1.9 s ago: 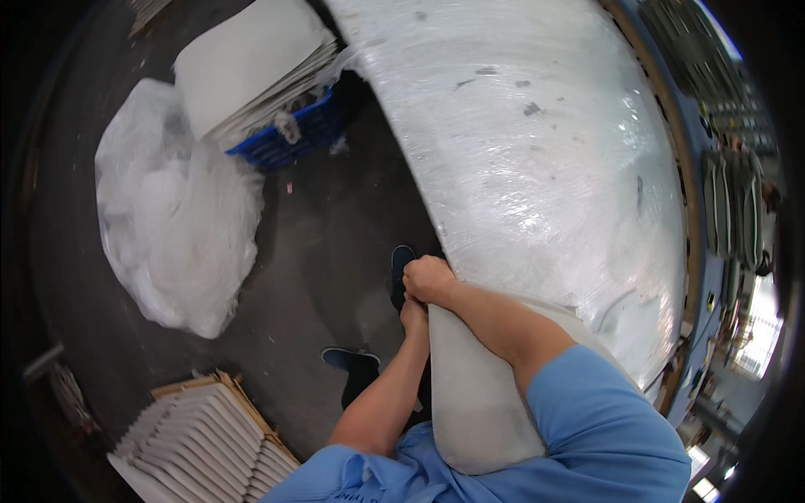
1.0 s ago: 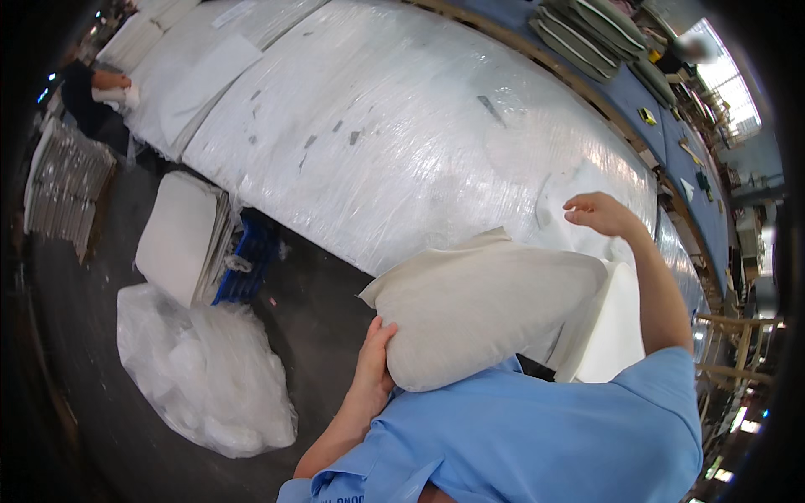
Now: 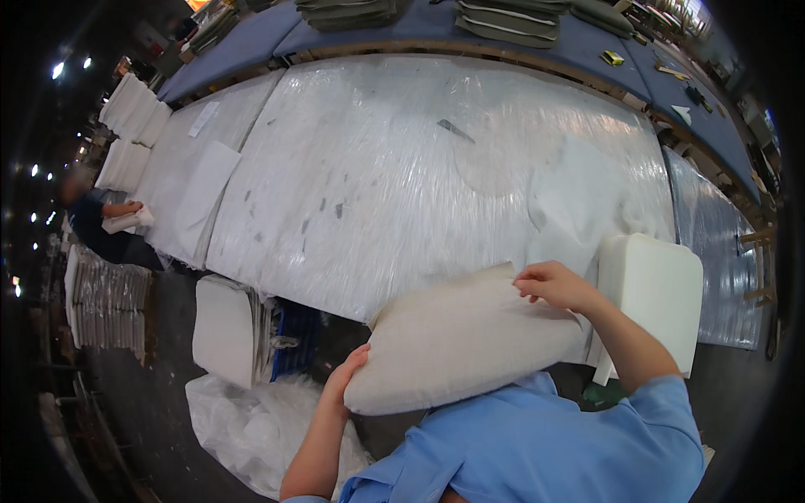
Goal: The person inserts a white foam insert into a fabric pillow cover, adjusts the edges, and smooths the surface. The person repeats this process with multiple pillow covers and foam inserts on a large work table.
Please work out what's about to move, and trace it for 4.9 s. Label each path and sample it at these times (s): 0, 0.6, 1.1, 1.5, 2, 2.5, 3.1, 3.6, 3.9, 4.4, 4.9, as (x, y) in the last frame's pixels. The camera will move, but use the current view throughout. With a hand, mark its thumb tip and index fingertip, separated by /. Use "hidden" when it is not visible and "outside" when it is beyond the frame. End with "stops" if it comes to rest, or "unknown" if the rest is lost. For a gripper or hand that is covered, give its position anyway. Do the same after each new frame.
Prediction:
beige fabric-covered foam cushion: (463, 340) (458, 365) (458, 365) (461, 361) (462, 352) (464, 355) (466, 350) (462, 347) (465, 343) (460, 350) (468, 358)
left hand: (365, 353)/(373, 346) (421, 305)/(415, 290) (424, 290)/(418, 289) (433, 286)/(427, 295) (431, 278)/(426, 289) (430, 278)/(424, 287) (415, 290)/(409, 299) (414, 285)/(411, 295) (413, 277)/(410, 287) (427, 291)/(425, 292) (428, 284)/(425, 289)
right hand: (516, 288)/(515, 290) (470, 284)/(464, 280) (454, 291)/(458, 284) (447, 278)/(453, 281) (444, 269)/(449, 277) (446, 277)/(453, 276) (470, 269)/(473, 279) (469, 259)/(475, 270) (467, 259)/(474, 267) (439, 275)/(444, 281) (441, 269)/(446, 274)

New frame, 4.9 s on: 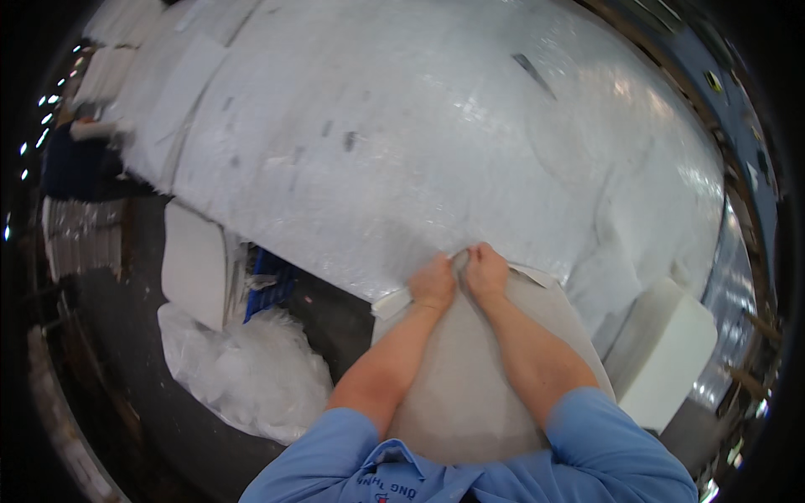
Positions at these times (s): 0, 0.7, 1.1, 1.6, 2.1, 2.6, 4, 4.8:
beige fabric-covered foam cushion: (475, 365) (467, 362) (466, 358) (468, 356) (463, 357) (461, 362) (448, 356) (497, 338)
left hand: (450, 261)/(444, 264) (415, 284)/(401, 281) (402, 261)/(397, 271) (403, 259)/(399, 267) (390, 283)/(380, 284) (383, 284)/(380, 284) (350, 323)/(369, 308) (433, 367)/(426, 333)
right hand: (472, 248)/(475, 253) (512, 265)/(518, 255) (523, 246)/(526, 253) (521, 240)/(525, 248) (530, 252)/(536, 255) (528, 246)/(534, 254) (540, 394)/(549, 348) (622, 429)/(659, 365)

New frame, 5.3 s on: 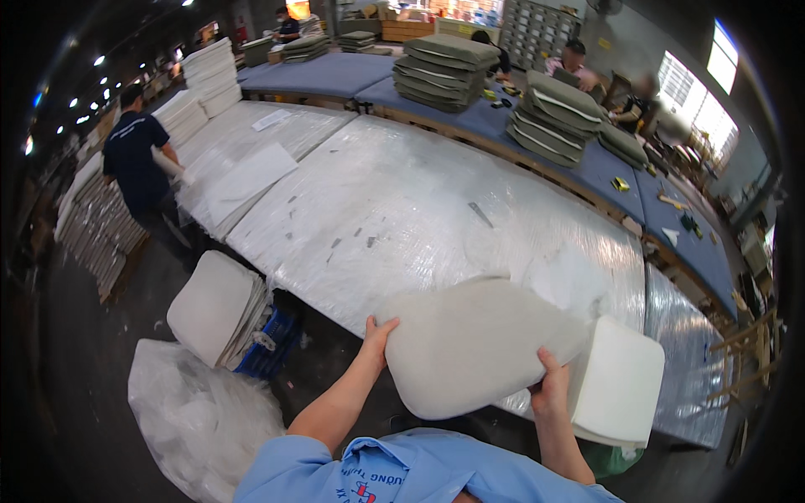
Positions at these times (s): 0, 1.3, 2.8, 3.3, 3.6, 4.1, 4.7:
beige fabric-covered foam cushion: (478, 343) (438, 387) (446, 380) (438, 388) (438, 384) stops
left hand: (399, 318)/(375, 316) (410, 336)/(405, 319) (434, 310)/(429, 315) (404, 320)/(393, 321) (396, 311)/(389, 314) (396, 311)/(389, 315) (392, 318)/(384, 321)
right hand: (544, 350)/(554, 339) (468, 326)/(465, 326) (449, 307)/(451, 314) (481, 321)/(485, 320) (488, 311)/(493, 317) (488, 312)/(492, 319) (495, 314)/(496, 321)

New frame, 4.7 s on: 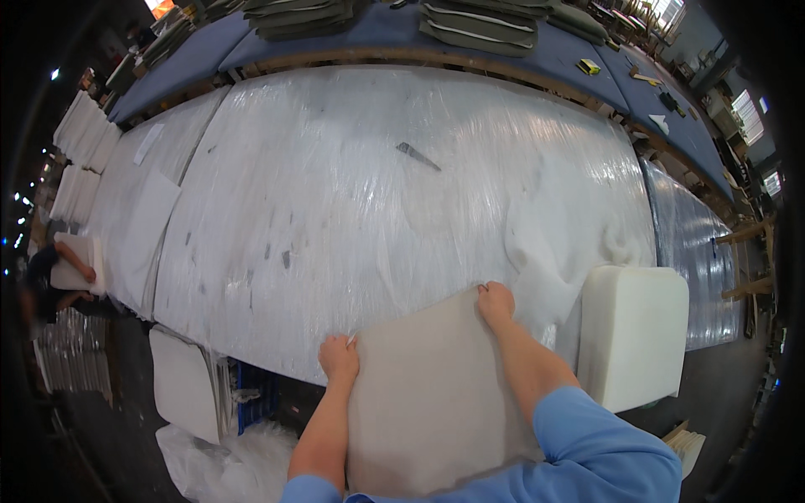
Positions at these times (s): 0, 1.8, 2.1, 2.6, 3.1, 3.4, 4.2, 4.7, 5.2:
beige fabric-covered foam cushion: (434, 399) (442, 386) (444, 389) (442, 360) (436, 374) (433, 358) (435, 347) (445, 374) (465, 353)
left hand: (355, 340)/(348, 344) (355, 351)/(341, 368) (346, 419)/(352, 401) (282, 380)/(306, 358) (268, 391)/(307, 371) (258, 376)/(297, 358) (287, 375)/(284, 364) (519, 357)/(526, 302) (527, 344)/(513, 307)
right hand: (480, 287)/(485, 293) (473, 304)/(492, 309) (547, 344)/(527, 347) (579, 272)/(535, 277) (587, 280)/(539, 286) (572, 262)/(527, 271) (538, 268)/(502, 281) (575, 292)/(530, 287) (566, 295)/(518, 295)

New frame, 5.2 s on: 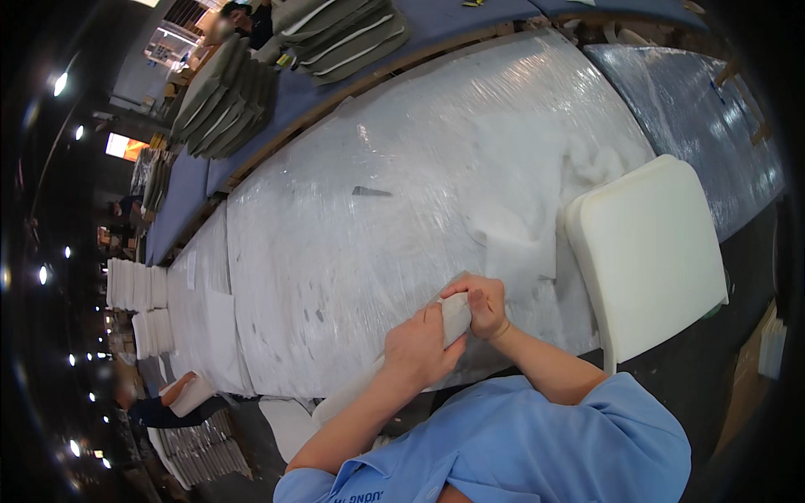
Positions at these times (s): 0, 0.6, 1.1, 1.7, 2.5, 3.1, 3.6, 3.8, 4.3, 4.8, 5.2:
beige fabric-covered foam cushion: (396, 362) (406, 340) (418, 330) (420, 337) (376, 330) (387, 342) (368, 344) (379, 336) (388, 325) (393, 318) (384, 328)
left hand: (462, 338)/(441, 310) (456, 320)/(439, 276) (470, 322)/(454, 295) (482, 341)/(467, 298) (403, 398)/(347, 371) (367, 360)/(360, 319) (386, 390)/(367, 345) (395, 379)/(375, 335) (380, 301)/(370, 265) (353, 204)/(369, 191) (332, 211)/(363, 212)
right hand: (473, 289)/(450, 295) (470, 268)/(452, 284) (480, 285)/(455, 296) (488, 281)/(466, 289) (374, 243)/(360, 226) (375, 290)/(369, 257) (392, 390)/(376, 332) (398, 396)/(379, 339) (397, 391)/(386, 327) (394, 395)/(372, 338) (396, 409)/(374, 361)

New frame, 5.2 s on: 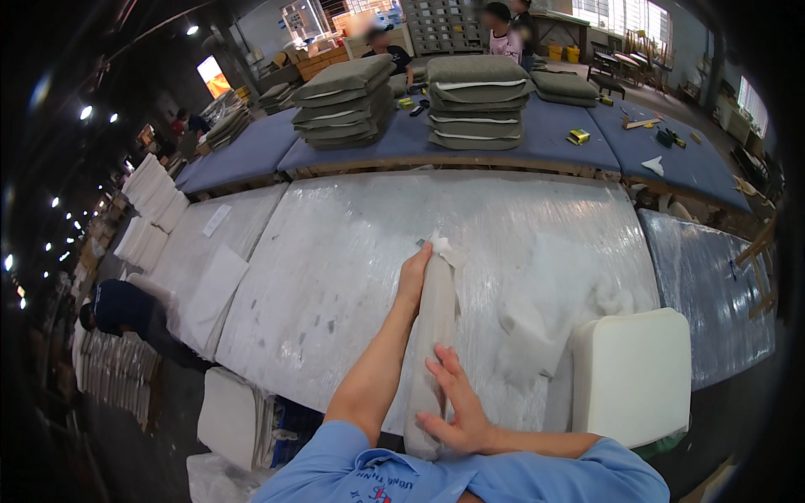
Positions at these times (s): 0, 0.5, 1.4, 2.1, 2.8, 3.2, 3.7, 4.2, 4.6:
left hand: (426, 241)/(443, 256) (425, 240)/(443, 251) (421, 250)/(440, 261) (427, 254)/(441, 263) (423, 237)/(446, 251) (421, 246)/(428, 241) (425, 247)/(432, 243) (420, 255)/(417, 247) (424, 252)/(428, 247)
right hand: (423, 414)/(428, 362) (451, 268)/(444, 250) (445, 246)/(444, 247) (444, 246)/(443, 251) (448, 259)/(441, 252) (449, 248)/(441, 249) (452, 251)/(441, 245) (445, 248)/(436, 253) (448, 243)/(443, 255)

